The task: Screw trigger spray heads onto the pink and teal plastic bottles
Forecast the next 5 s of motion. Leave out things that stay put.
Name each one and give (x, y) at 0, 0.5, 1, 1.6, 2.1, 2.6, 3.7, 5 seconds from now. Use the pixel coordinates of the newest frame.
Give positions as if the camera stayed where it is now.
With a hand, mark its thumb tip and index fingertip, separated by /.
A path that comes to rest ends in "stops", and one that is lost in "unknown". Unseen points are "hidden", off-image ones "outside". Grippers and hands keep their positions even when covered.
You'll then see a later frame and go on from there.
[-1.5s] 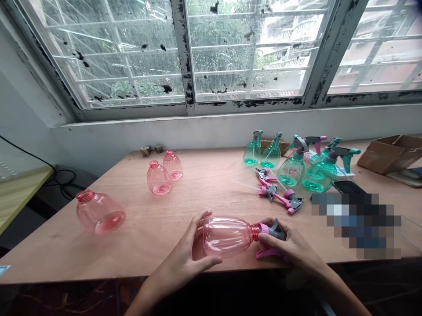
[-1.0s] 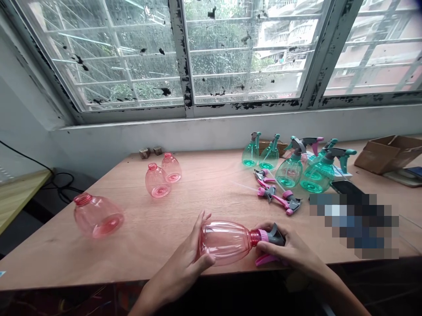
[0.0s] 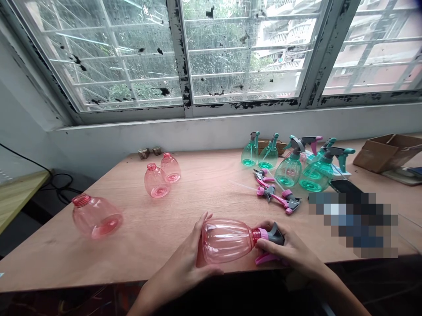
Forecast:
left hand: (221, 273)/(206, 212) (218, 262)/(205, 212) (217, 261)/(205, 213) (219, 263)/(205, 211) (214, 255)/(205, 213) (212, 255)/(205, 214) (216, 258)/(210, 220) (219, 265)/(205, 213)

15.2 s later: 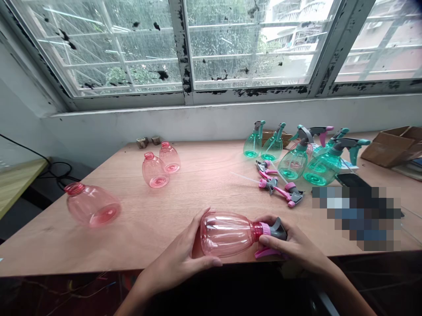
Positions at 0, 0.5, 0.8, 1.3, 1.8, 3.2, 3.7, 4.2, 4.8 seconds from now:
left hand: (218, 260)/(208, 208) (218, 261)/(208, 208) (218, 260)/(208, 208) (218, 261)/(208, 207) (219, 261)/(208, 207) (220, 271)/(208, 207) (219, 264)/(208, 207) (214, 253)/(208, 208) (218, 263)/(208, 207)

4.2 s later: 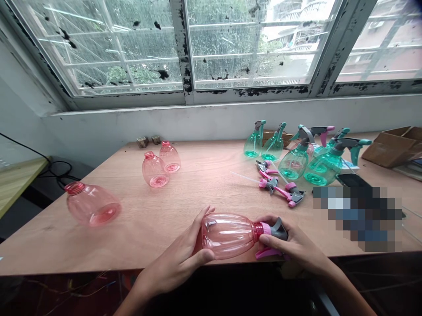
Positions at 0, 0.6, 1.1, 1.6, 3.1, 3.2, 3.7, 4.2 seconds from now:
left hand: (215, 253)/(209, 208) (219, 263)/(208, 206) (215, 251)/(209, 207) (217, 256)/(208, 206) (219, 261)/(211, 209) stops

